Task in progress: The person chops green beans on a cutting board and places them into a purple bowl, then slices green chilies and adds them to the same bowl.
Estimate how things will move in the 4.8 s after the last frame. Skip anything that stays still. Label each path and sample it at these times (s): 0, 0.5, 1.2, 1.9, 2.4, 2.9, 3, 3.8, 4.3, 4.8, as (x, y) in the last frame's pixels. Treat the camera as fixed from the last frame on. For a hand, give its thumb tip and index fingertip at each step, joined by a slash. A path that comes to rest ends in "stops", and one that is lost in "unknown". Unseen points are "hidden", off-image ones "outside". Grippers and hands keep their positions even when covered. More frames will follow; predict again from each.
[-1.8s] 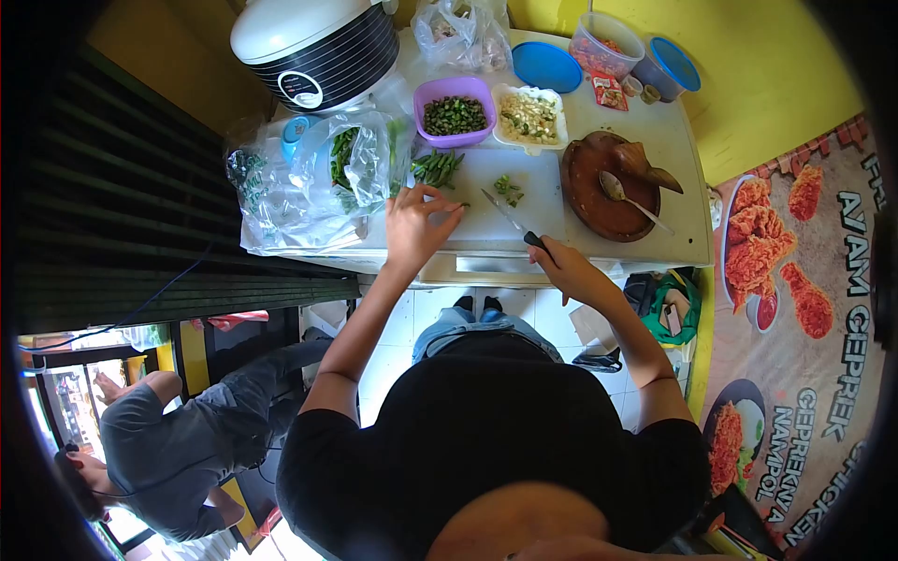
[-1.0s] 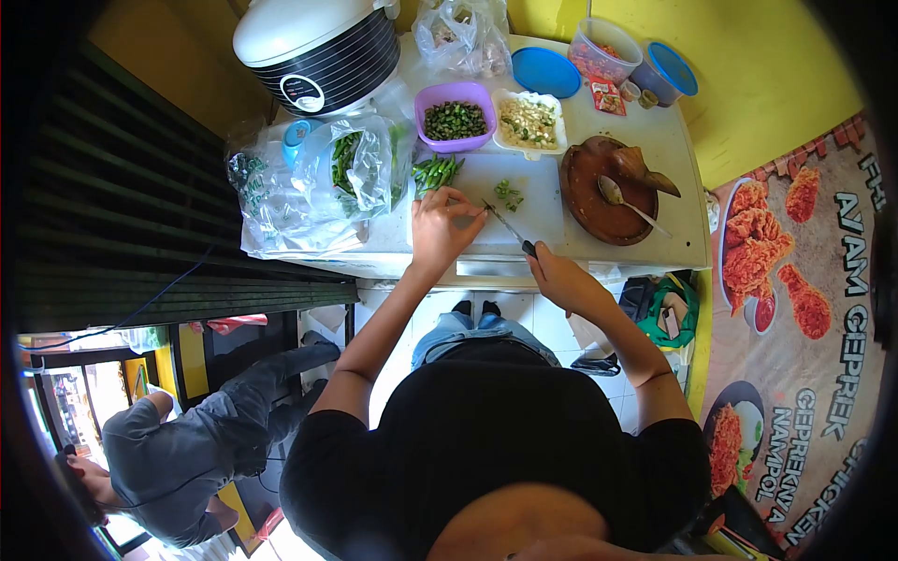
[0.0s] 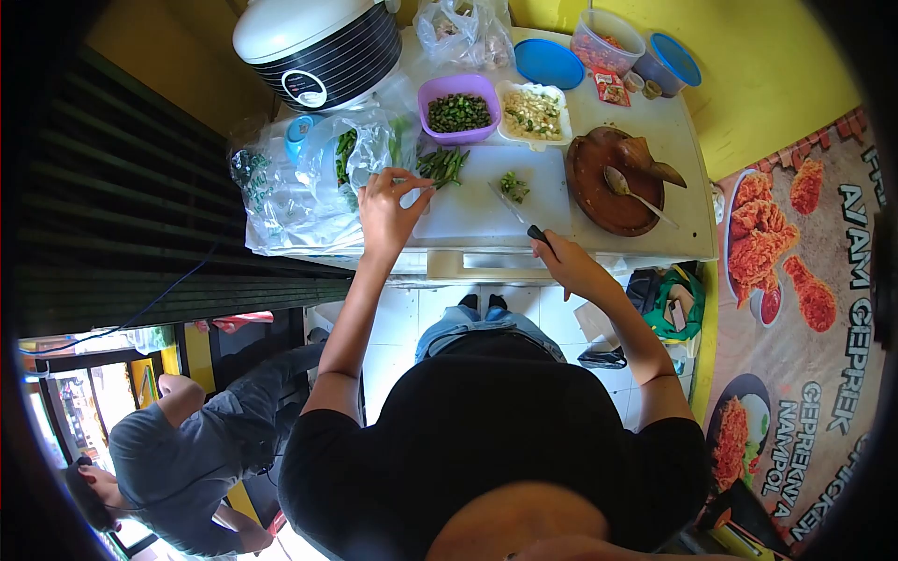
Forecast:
black-handled knife: (523, 222) (511, 222) (518, 225) (522, 221) (516, 221) (544, 218) (552, 210) (546, 184) (537, 179) (549, 197)
green chili: (435, 185) (462, 186) (477, 190) (483, 191) (482, 195) (500, 181) hidden hidden hidden hidden
left hand: (427, 193)/(427, 183) (455, 192)/(454, 185) (473, 197)/(471, 194) (479, 196)/(475, 190) (481, 199)/(476, 194) (495, 187)/(492, 179) (495, 175)/(493, 163) (489, 141)/(478, 140) (481, 147)/(473, 147) (491, 142)/(484, 138)
right hand: (534, 241)/(538, 254) (524, 244)/(530, 258) (527, 244)/(536, 251) (536, 244)/(548, 248) (528, 243)/(539, 247) (549, 241)/(552, 251) (560, 235)/(562, 248) (558, 204)/(560, 221) (548, 199)/(551, 214) (559, 220)/(560, 233)

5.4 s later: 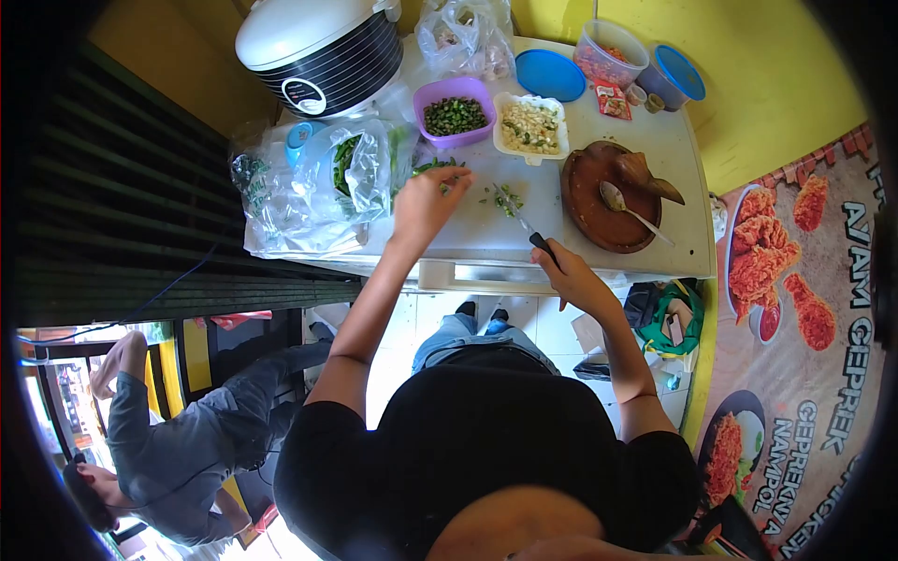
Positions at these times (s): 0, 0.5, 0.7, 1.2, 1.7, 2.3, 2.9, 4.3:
black-handled knife: (526, 229) (516, 228) (511, 226) (510, 236) (510, 234) (508, 237) (506, 240) (516, 234)
green chili: hidden (436, 194) (442, 196) (475, 213) (478, 209) (474, 211) (475, 211) hidden
left hand: (474, 182)/(466, 178) (429, 203)/(423, 199) (437, 206)/(431, 201) (473, 219)/(466, 219) (476, 217)/(469, 218) (472, 219)/(466, 215) (472, 220)/(465, 218) (443, 194)/(435, 189)
right hand: (535, 252)/(538, 263) (523, 249)/(530, 261) (519, 247)/(527, 262) (524, 252)/(528, 271) (517, 253)/(530, 262) (520, 255)/(528, 272) (513, 258)/(526, 260) (529, 254)/(536, 265)

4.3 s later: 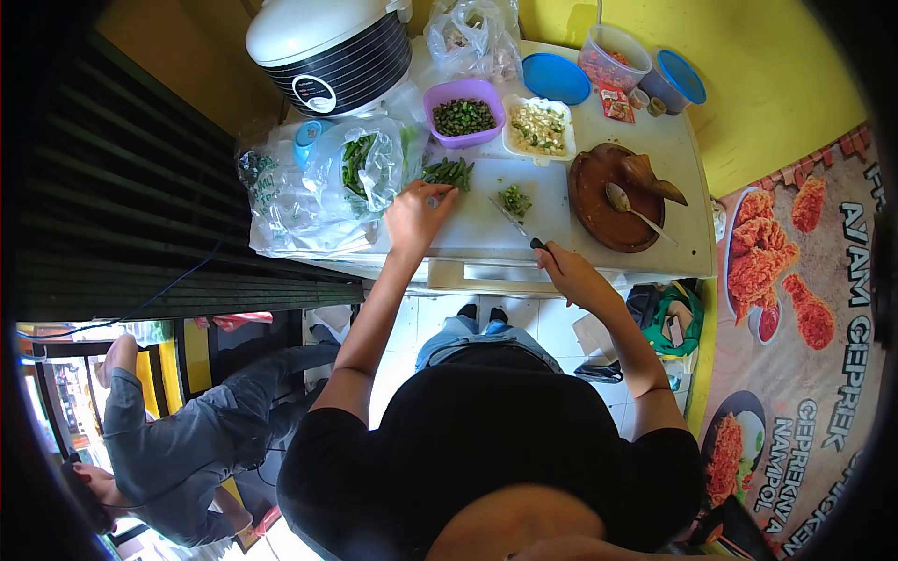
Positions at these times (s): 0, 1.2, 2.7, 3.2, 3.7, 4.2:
green chili: (456, 187) (491, 215) stops
left hand: (453, 193)/(445, 188) (490, 223)/(480, 221) stops
right hand: (539, 253)/(545, 264) (535, 262)/(542, 272) (535, 271)/(543, 276) (526, 254)/(536, 263) (530, 259)/(537, 267) (528, 263)/(537, 270)

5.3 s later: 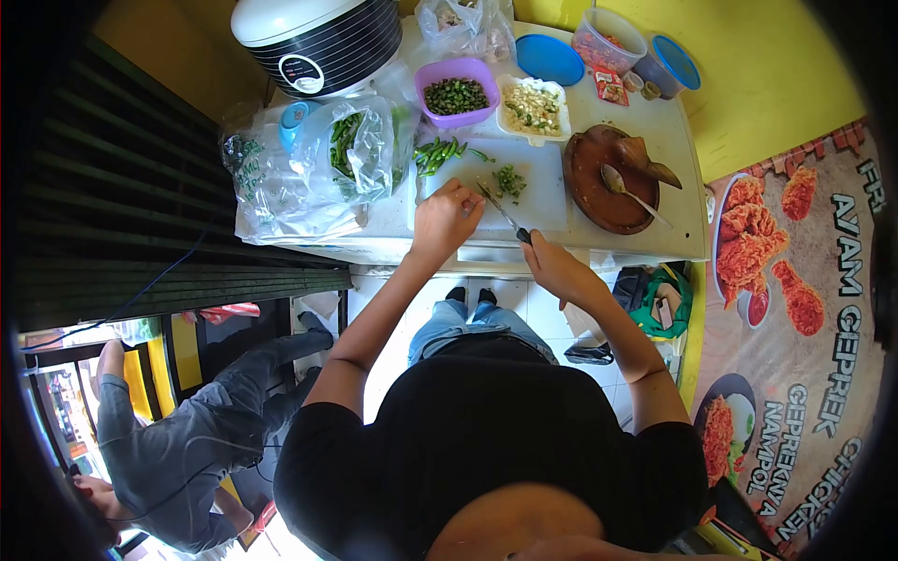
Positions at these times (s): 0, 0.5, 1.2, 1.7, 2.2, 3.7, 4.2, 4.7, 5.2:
black-handled knife: (514, 226) (518, 231) (520, 215) (529, 206) (532, 182) (500, 207) (522, 204) (525, 215) (525, 212)
green chili: (481, 154) (481, 154) (481, 154) (481, 154) (481, 154) (481, 154) (481, 154) (480, 155) (468, 181)
left hand: (480, 204)/(474, 206) (471, 194)/(465, 194) (473, 181)/(466, 174) (478, 167)/(475, 144) (489, 157)/(493, 151) (447, 110)/(448, 82) (463, 118)/(458, 103) (478, 159)/(475, 153) (468, 184)/(463, 180)
right hand: (522, 246)/(533, 253) (529, 254)/(540, 263) (533, 235)/(535, 251) (540, 226)/(540, 242) (540, 205)/(539, 214) (519, 219)/(509, 252) (543, 219)/(528, 248) (535, 232)/(530, 253) (532, 229)/(532, 247)

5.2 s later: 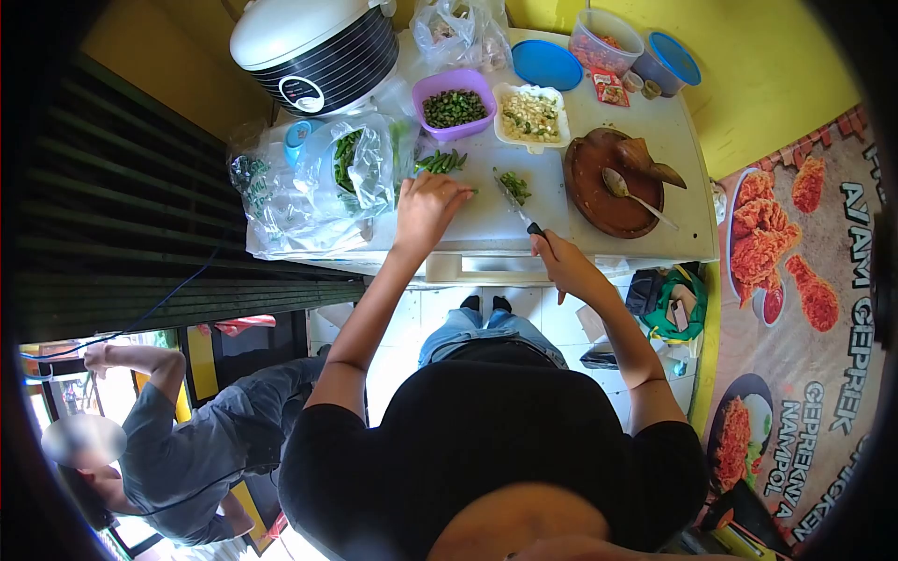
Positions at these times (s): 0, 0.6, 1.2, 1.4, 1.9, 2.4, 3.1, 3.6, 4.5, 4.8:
black-handled knife: (526, 220) (517, 229) (517, 224) (526, 219) (521, 221) (519, 225) (517, 231) (508, 228) (511, 234) (515, 238)
green chili: (467, 192) (479, 207) stops
left hand: (468, 195)/(463, 191) (481, 213)/(471, 189) (439, 210)/(448, 159) (486, 226)/(468, 170) (480, 224)/(476, 188) (479, 209)/(473, 207) (482, 209)/(477, 210) (482, 211)/(478, 212) stops
right hand: (533, 237)/(534, 255) (528, 250)/(528, 265) (524, 243)/(523, 261) (535, 240)/(532, 258) (531, 241)/(531, 258) (529, 244)/(531, 261) (526, 251)/(532, 264) (512, 248)/(525, 247) (520, 255)/(528, 261) (521, 257)/(531, 257)

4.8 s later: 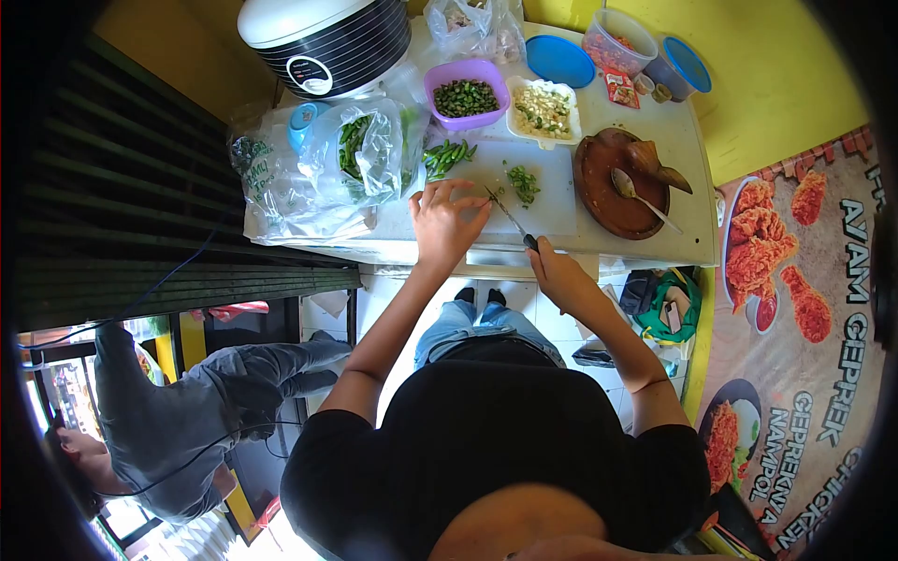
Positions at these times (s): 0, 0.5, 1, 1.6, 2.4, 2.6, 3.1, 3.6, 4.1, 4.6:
black-handled knife: (522, 233) (517, 229) (523, 237) (518, 232) (519, 233) (534, 229) (562, 204) (545, 185) (535, 202) (532, 222)
green chili: hidden hidden hidden hidden hidden hidden hidden (458, 164) (479, 169) (495, 185)
left hand: (485, 208)/(479, 205) (482, 211)/(479, 210) (481, 210)/(477, 208) (481, 208)/(476, 205) (476, 207)/(472, 204) (483, 200)/(476, 196) (508, 197)/(499, 185) (459, 169)/(455, 157) (475, 179)/(473, 171) (482, 206)/(477, 183)
right hand: (528, 252)/(537, 253) (523, 250)/(535, 248) (529, 260)/(539, 259) (528, 252)/(536, 258) (529, 255)/(538, 258) (543, 251)/(547, 257) (569, 227)/(567, 238) (554, 208)/(550, 219) (543, 225)/(546, 239) (538, 243)/(543, 254)

